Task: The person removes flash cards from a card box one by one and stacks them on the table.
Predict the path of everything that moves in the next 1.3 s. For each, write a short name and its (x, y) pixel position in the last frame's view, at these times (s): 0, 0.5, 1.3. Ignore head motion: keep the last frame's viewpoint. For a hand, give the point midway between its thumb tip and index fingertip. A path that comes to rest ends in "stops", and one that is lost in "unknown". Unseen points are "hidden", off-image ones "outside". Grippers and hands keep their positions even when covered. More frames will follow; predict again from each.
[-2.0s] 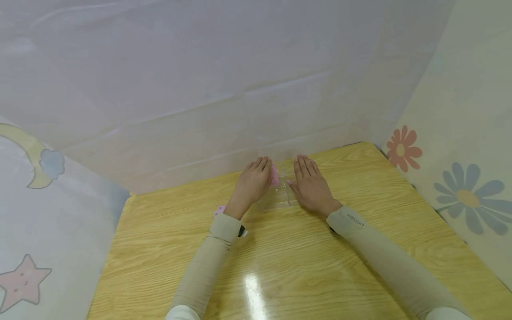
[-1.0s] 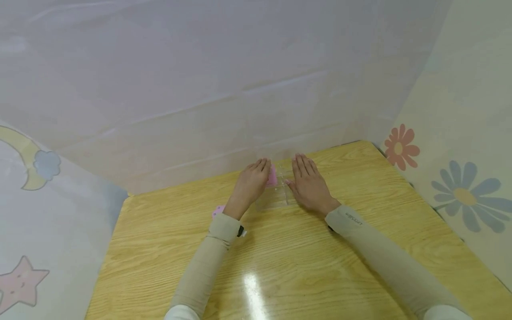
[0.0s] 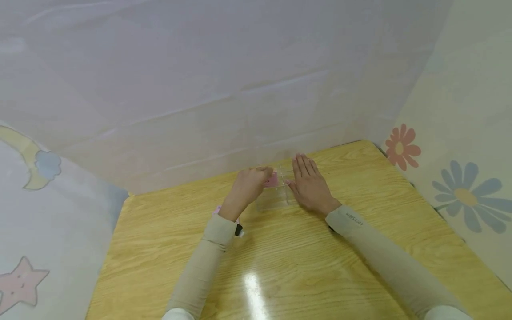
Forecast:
pink pea flash card: (270, 179) (268, 177) (255, 173)
left hand: (273, 175) (273, 179) (259, 166)

